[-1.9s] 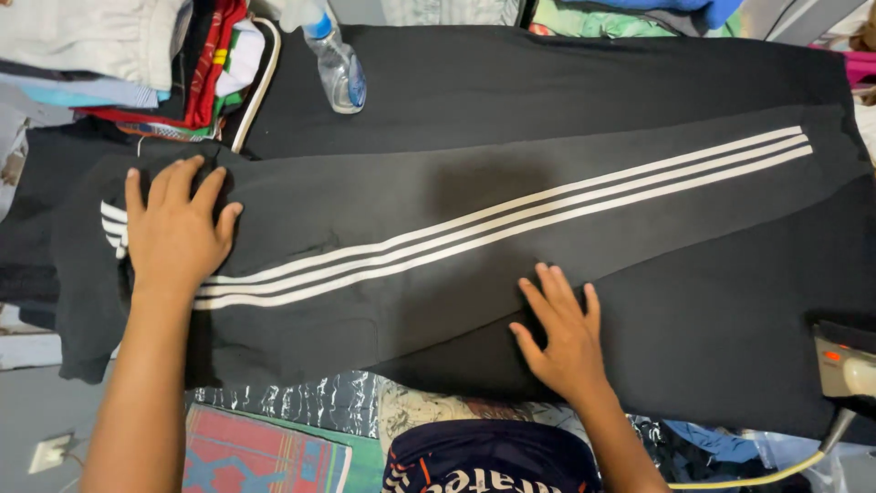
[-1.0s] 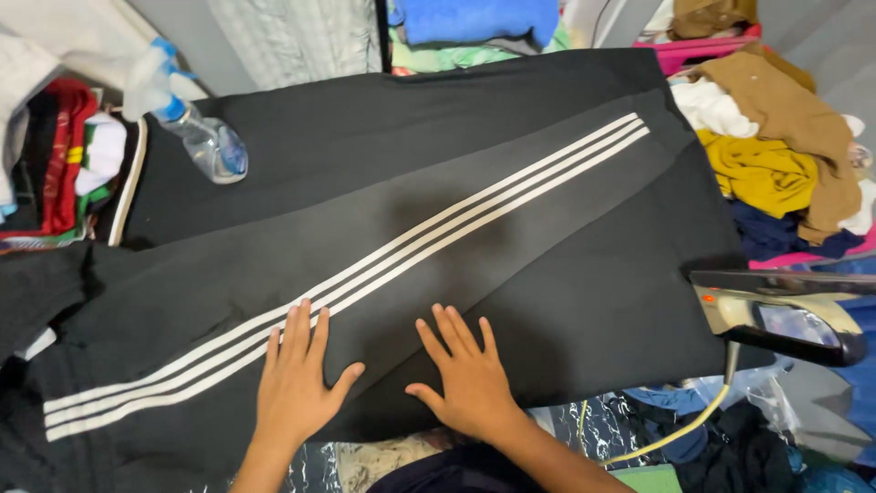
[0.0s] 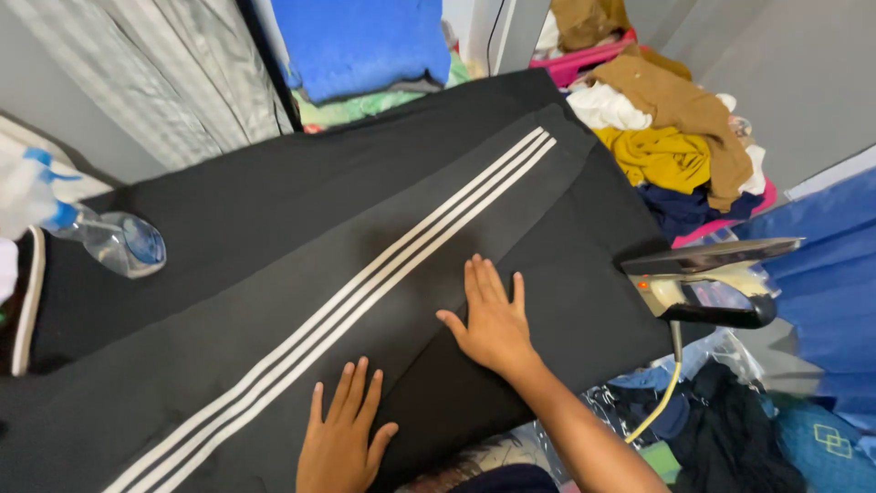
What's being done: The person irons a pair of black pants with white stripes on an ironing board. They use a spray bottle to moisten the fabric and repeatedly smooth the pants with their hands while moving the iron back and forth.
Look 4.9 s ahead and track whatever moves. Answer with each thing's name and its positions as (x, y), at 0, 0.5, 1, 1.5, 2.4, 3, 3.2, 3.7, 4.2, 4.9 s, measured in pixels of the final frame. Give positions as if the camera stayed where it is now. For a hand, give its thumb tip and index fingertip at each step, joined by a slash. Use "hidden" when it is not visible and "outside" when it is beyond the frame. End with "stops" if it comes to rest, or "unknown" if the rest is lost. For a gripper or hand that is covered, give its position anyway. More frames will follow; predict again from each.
clothes iron with black handle: (706, 282) (706, 282) (706, 282) (688, 244) (541, 208) (520, 211) (506, 232) (493, 231) (488, 235) (479, 241)
left hand: (392, 420)/(380, 369) (401, 434)/(380, 374) (450, 389)/(428, 332) (457, 383)/(434, 326) (415, 411)/(379, 357) (359, 447)/(301, 408) (355, 449)/(300, 411) (305, 462)/(254, 429) (298, 466)/(234, 439) (299, 466)/(233, 438)
right hand: (439, 309)/(470, 261) (517, 312)/(535, 271) (738, 349)/(785, 350) (736, 248)/(724, 257) (515, 213)/(544, 206) (486, 210)/(521, 214) (473, 238)/(507, 236) (461, 239)/(492, 235) (449, 239)/(481, 240) (441, 247)/(475, 248)

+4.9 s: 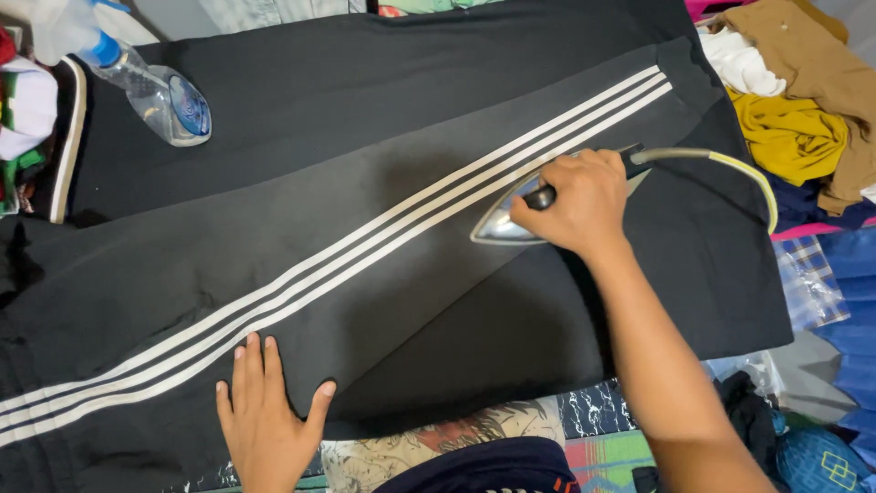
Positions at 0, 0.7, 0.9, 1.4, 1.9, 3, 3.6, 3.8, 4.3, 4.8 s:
clothes iron with black handle: (554, 200) (532, 226) (530, 222) (514, 231) (501, 240) (452, 274) (408, 291) (392, 299) (378, 307) (348, 324)
black pants with white stripes: (350, 253) (350, 253) (350, 253) (350, 253) (350, 253) (350, 253) (350, 253) (331, 270) (314, 283) (294, 294)
left hand: (328, 383)/(267, 341) (327, 389)/(266, 344) (331, 392)/(269, 347) (326, 398)/(269, 351) (327, 411)/(265, 359) (219, 492)/(232, 409) outside/(75, 485) (73, 460)/outside (26, 462)/(23, 488) outside
right hand: (519, 197)/(557, 207) (497, 231)/(535, 235) (494, 218)/(532, 228) (477, 238)/(519, 240) (463, 238)/(505, 244) (398, 263)/(433, 268) (345, 287)/(388, 291) (320, 297)/(369, 297) (303, 329)/(350, 299) (281, 360)/(314, 321)

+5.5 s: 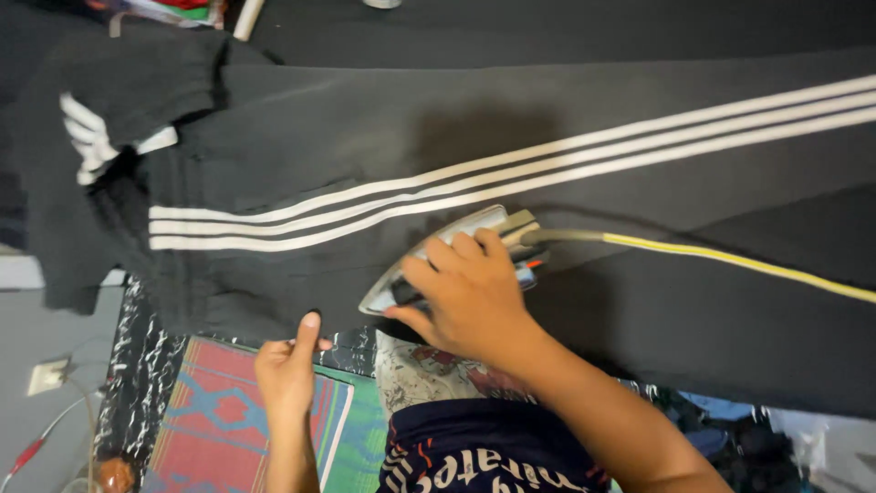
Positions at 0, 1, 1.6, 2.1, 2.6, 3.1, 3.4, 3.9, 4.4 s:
clothes iron with black handle: (452, 270) (548, 244) (591, 225) (560, 171) (530, 159) (509, 150) (497, 141) stops
black pants with white stripes: (446, 186) (460, 184) (457, 188) (457, 188) (431, 196) (425, 206) (415, 201) (410, 202) (418, 208)
left hand: (312, 316)/(329, 348) (306, 315)/(299, 363) (313, 334)/(296, 343) (381, 113)/(366, 77) (359, 88)/(331, 80) (343, 112)/(317, 92) (314, 104)/(309, 85) (229, 97)/(222, 64) (234, 69)/(220, 59)
right hand: (382, 308)/(420, 277) (490, 265)/(532, 248) (536, 220)/(579, 202) (511, 170)/(541, 148) (476, 167)/(512, 146) (456, 134)/(493, 124) (443, 135)/(479, 119) (442, 130)/(475, 111) (444, 119)/(478, 101)

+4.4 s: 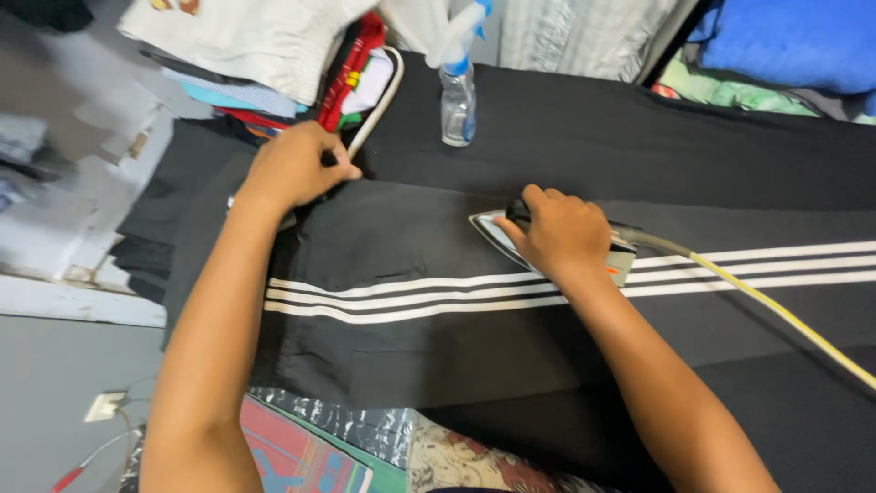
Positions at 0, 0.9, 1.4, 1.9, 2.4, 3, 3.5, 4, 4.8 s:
clothes iron with black handle: (550, 244) (551, 239) (554, 234) (556, 235) (556, 233) (512, 234) (503, 222) (504, 224) (522, 227)
black pants with white stripes: (474, 293) (479, 281) (480, 280) (480, 279) (478, 282) (474, 289) (474, 292) (505, 277) (505, 277)
left hand: (353, 174)/(344, 167) (282, 132)/(284, 128) (296, 123)/(280, 109) (381, 180)/(377, 173) (370, 164)/(364, 169) (373, 168)/(366, 174) (376, 168)/(369, 167) (443, 219)/(430, 186) (452, 235)/(416, 181)
right hand: (504, 223)/(534, 213) (499, 221)/(534, 214) (503, 216)/(537, 207) (504, 215)/(540, 208) (506, 207)/(540, 199) (466, 219)/(492, 206) (455, 198)/(485, 188) (450, 191)/(480, 180) (484, 205)/(510, 191)

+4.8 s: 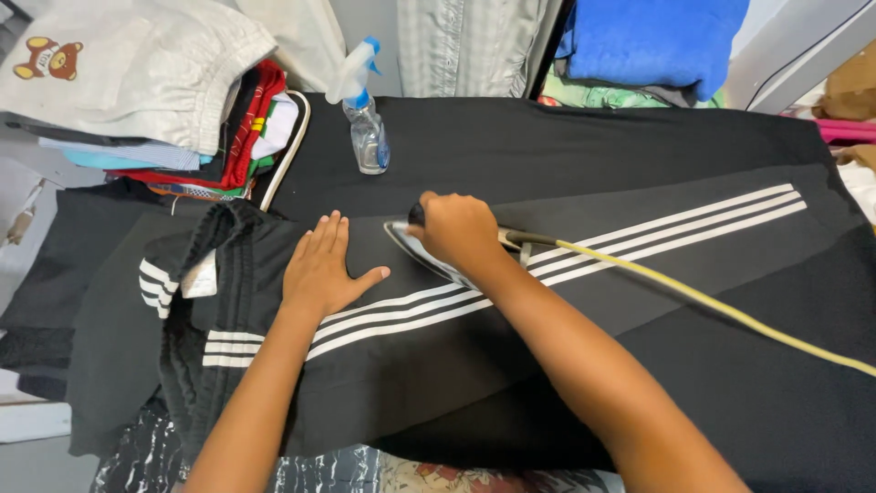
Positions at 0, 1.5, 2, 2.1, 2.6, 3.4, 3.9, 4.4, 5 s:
clothes iron with black handle: (454, 249) (576, 243) (593, 251) (599, 252) (651, 245) (713, 258) (736, 239) (767, 238) (795, 240)
left hand: (389, 270)/(344, 224) (478, 262)/(447, 221) (543, 255)/(513, 208) (548, 264)/(519, 215) (545, 267)/(517, 215) (554, 272)/(519, 216) (637, 273)/(615, 216) (642, 275)/(619, 214) (645, 277)/(622, 216)
right hand: (414, 235)/(436, 217) (545, 209)/(570, 204) (563, 219)/(588, 214) (571, 225)/(596, 219) (628, 211)/(656, 212) (697, 220)/(726, 221) (731, 192)/(759, 197) (765, 186)/(799, 196) (804, 189)/(839, 197)

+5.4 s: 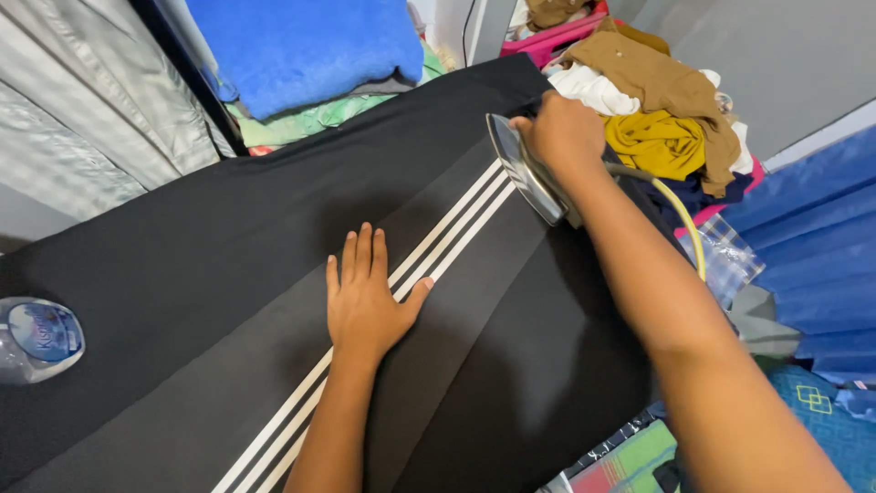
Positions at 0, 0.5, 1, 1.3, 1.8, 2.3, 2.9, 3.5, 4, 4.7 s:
clothes iron with black handle: (538, 167) (541, 170) (537, 224) (533, 220) (515, 233) (473, 293) (423, 345) (400, 401) (399, 400) (471, 311)
left hand: (431, 285)/(379, 236) (431, 283)/(379, 236) (428, 285)/(377, 236) (425, 294)/(386, 242) (434, 492)/(412, 419) outside/(379, 477) outside outside outside outside
right hand: (518, 125)/(545, 118) (522, 124)/(551, 119) (499, 224)/(531, 207) (489, 223)/(526, 208) (483, 248)/(509, 228) (446, 311)/(478, 295) (401, 383)/(419, 356) (372, 441)/(395, 410) (368, 431)/(393, 405) (420, 304)/(462, 298)

